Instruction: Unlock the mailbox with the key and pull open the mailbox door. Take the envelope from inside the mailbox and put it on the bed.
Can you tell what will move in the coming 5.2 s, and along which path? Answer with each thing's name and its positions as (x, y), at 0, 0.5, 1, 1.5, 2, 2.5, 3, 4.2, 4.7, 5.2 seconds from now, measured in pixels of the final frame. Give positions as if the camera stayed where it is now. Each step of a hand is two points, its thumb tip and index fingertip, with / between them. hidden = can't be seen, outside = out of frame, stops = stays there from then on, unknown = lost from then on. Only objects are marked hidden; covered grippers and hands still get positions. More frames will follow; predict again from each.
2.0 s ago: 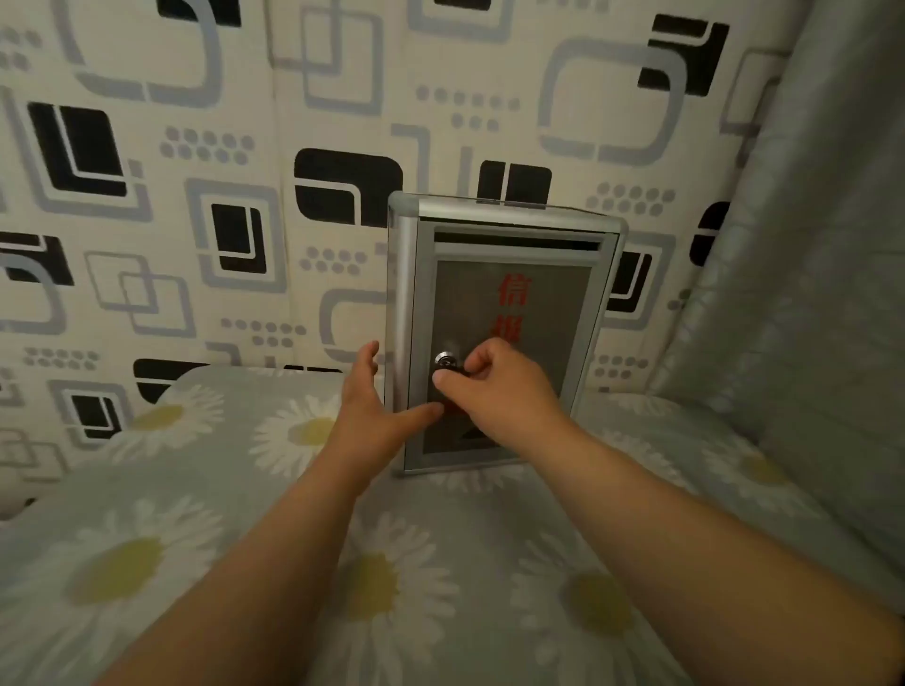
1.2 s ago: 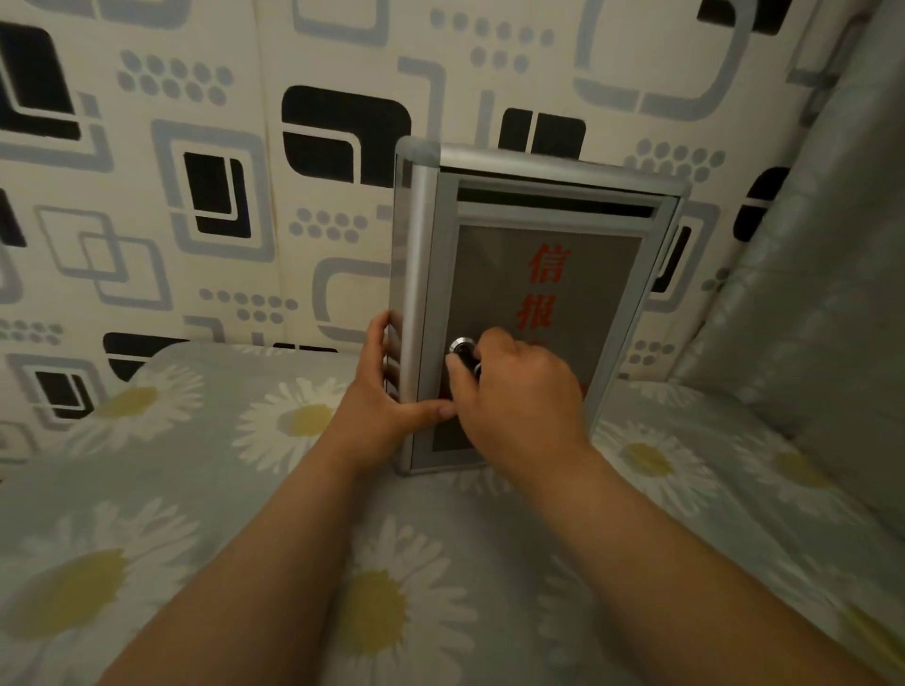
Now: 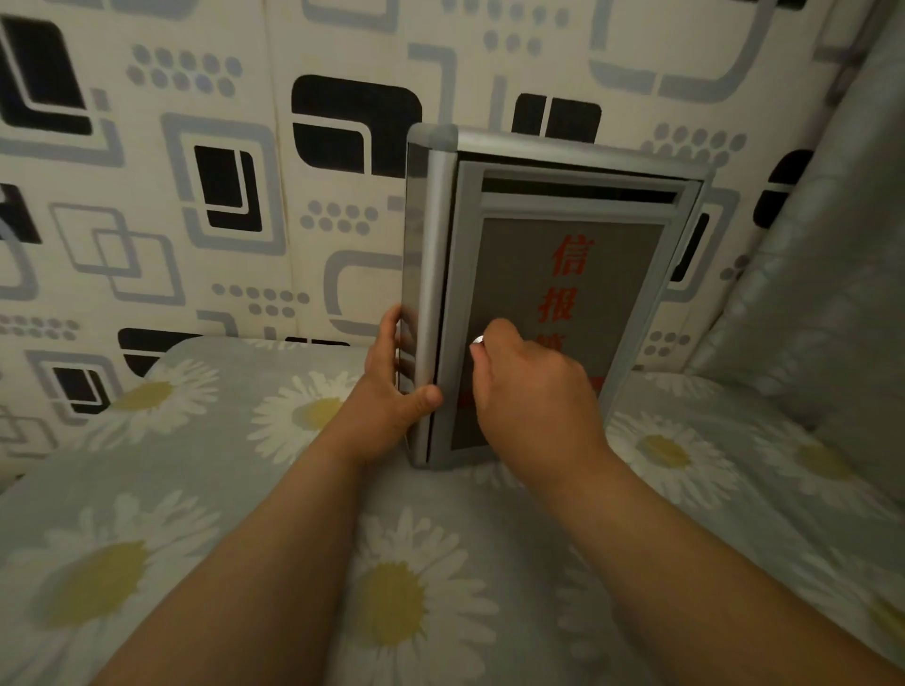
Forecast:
black-headed key on ring: hidden (501, 363) (527, 378) (585, 410) (739, 452) hidden hidden hidden hidden hidden
mailbox door with green lining: (553, 325) (559, 331) (573, 341) (599, 360) (662, 385) (716, 384) (743, 389) (723, 347) (734, 348) (734, 348)
brown paper envelope: hidden hidden (456, 326) (456, 326) (456, 326) (456, 326) (454, 322) (475, 349) (490, 374) (512, 375)
left hand: (451, 386)/(402, 300) (456, 393)/(400, 306) (475, 380)/(397, 298) (486, 355)/(398, 286) (488, 331)/(387, 278) (497, 327)/(402, 290) (493, 313)/(391, 287) (516, 338)/(468, 291) (496, 394)/(465, 359) (495, 376)/(495, 361)
right hand: (472, 346)/(485, 362) (482, 354)/(501, 366) (504, 366)/(522, 379) (564, 405)/(572, 412) (718, 439)/(718, 451) (826, 437)/(841, 438) (839, 491)/outside (788, 460)/(859, 401) (681, 482)/(703, 445) (625, 478)/(622, 425)

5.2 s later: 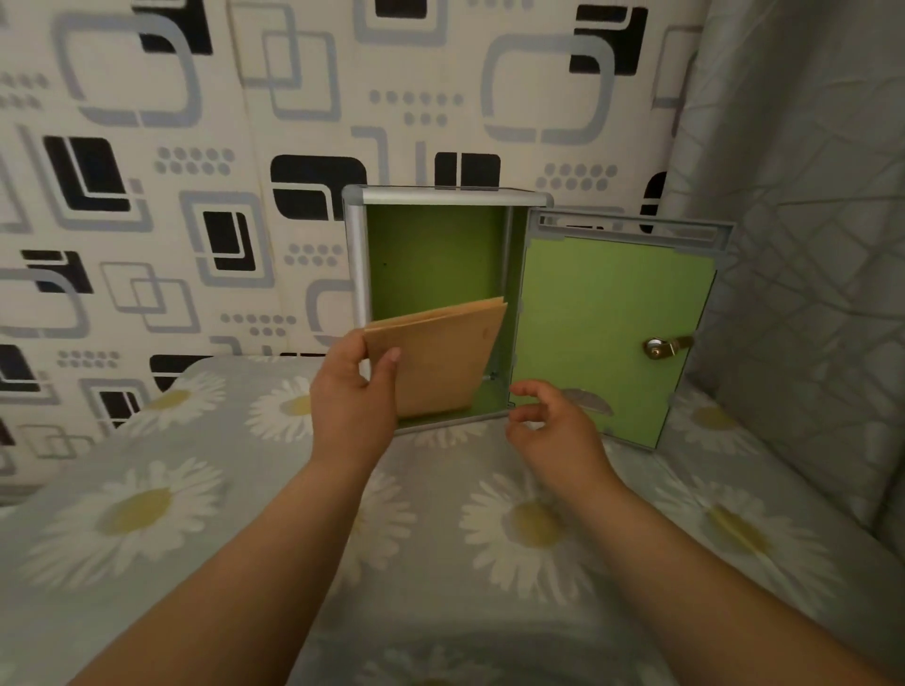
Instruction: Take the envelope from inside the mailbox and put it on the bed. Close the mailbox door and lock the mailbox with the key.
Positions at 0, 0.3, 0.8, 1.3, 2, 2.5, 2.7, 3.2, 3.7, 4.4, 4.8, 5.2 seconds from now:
mailbox door with green lining: (615, 328) (615, 328) (615, 328) (615, 328) (615, 328) (615, 328) (615, 328) (615, 328) (615, 328) (615, 328) (589, 341) (567, 350)
brown paper envelope: (433, 358) (419, 358) (348, 373) (274, 390) (280, 448) (277, 452) (265, 451) stops
left hand: (391, 347)/(392, 337) (364, 324)/(369, 307) (272, 341)/(285, 327) (215, 415)/(215, 387) (232, 447)/(220, 455) (233, 444)/(224, 427) (255, 436)/(236, 413) (354, 436)/(341, 409) (484, 443)/(467, 406) (602, 415)/(588, 371) (610, 421)/(595, 378) (616, 443)/(571, 379)
right hand: (507, 421)/(507, 385) (482, 417)/(501, 371) (419, 431)/(414, 445) (324, 450)/(320, 469) (314, 460)/(328, 453) (315, 466)/(331, 439) (315, 461)/(335, 437) (379, 462)/(391, 443) (508, 454)/(522, 436) (671, 402)/(692, 379) (678, 401)/(660, 421) (611, 409)/(593, 434)

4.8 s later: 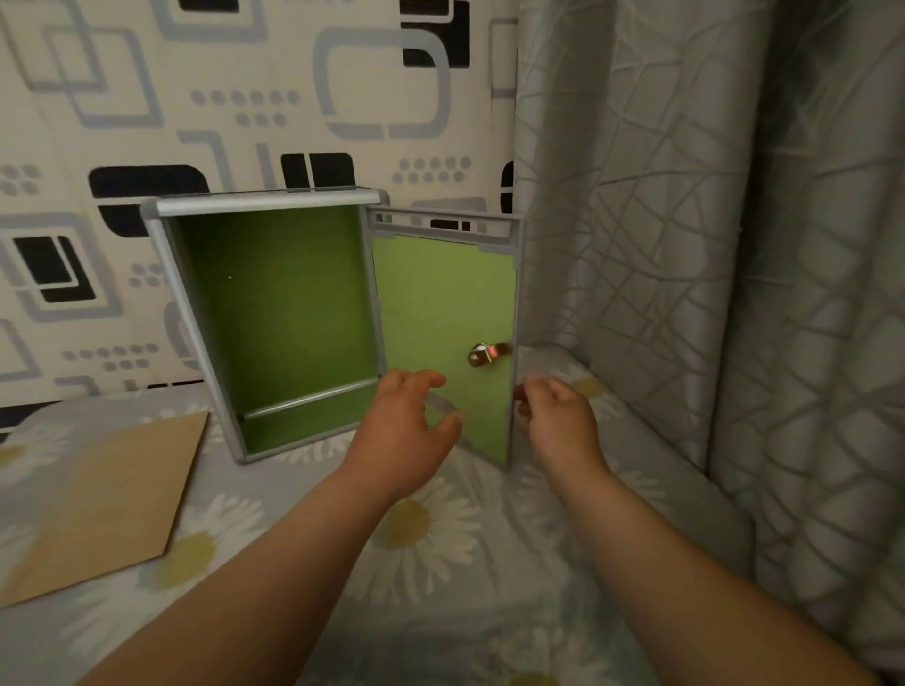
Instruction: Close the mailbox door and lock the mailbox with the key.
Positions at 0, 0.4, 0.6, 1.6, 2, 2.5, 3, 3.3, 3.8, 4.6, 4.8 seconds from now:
black-headed key on ring: hidden (448, 373) (448, 373) (270, 386) (213, 372) (197, 364) (188, 356) (175, 352) (187, 351) (194, 347) (196, 348)
mailbox door with green lining: (444, 332) (415, 345) (399, 350) (320, 347) (290, 333) (283, 326) stops
left hand: (460, 409)/(447, 369) (458, 431)/(419, 373) (427, 437)/(392, 376) (278, 434)/(255, 403) (239, 412)/(232, 400) (243, 405)/(184, 360) (255, 384)/(181, 322) (260, 396)/(193, 336) (256, 392)/(207, 335) stops
right hand: (527, 379)/(511, 401) (459, 397)/(444, 424) (428, 412)/(408, 435) (308, 372)/(300, 384) (259, 373)/(253, 377) (231, 373)/(240, 369) (226, 368)/(234, 372) (217, 369)/(220, 375) (206, 354)/(242, 356) (210, 343)/(249, 357) (209, 335)/(241, 373)

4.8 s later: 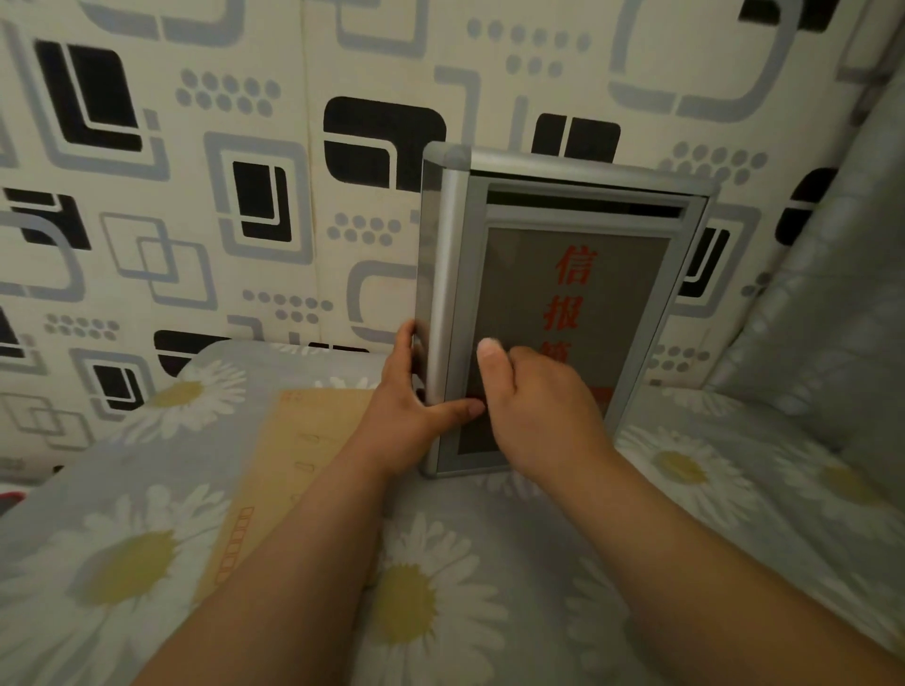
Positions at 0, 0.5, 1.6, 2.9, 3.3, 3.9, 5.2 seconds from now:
black-headed key on ring: (495, 355) (502, 362) (514, 381) (685, 470) (768, 510) (771, 531) (757, 548)
left hand: (486, 403)/(423, 314) (480, 403)/(426, 315) (476, 392)/(427, 314) (673, 484)/(691, 455) (763, 532)/(778, 486) (770, 559)/(771, 506) (755, 568)/(754, 519)
right hand: (480, 332)/(488, 381) (480, 344)/(501, 388) (512, 380)/(511, 409) (675, 465)/(669, 492) (751, 501)/(748, 491) (767, 519)/(756, 517) (771, 532)/(755, 513)

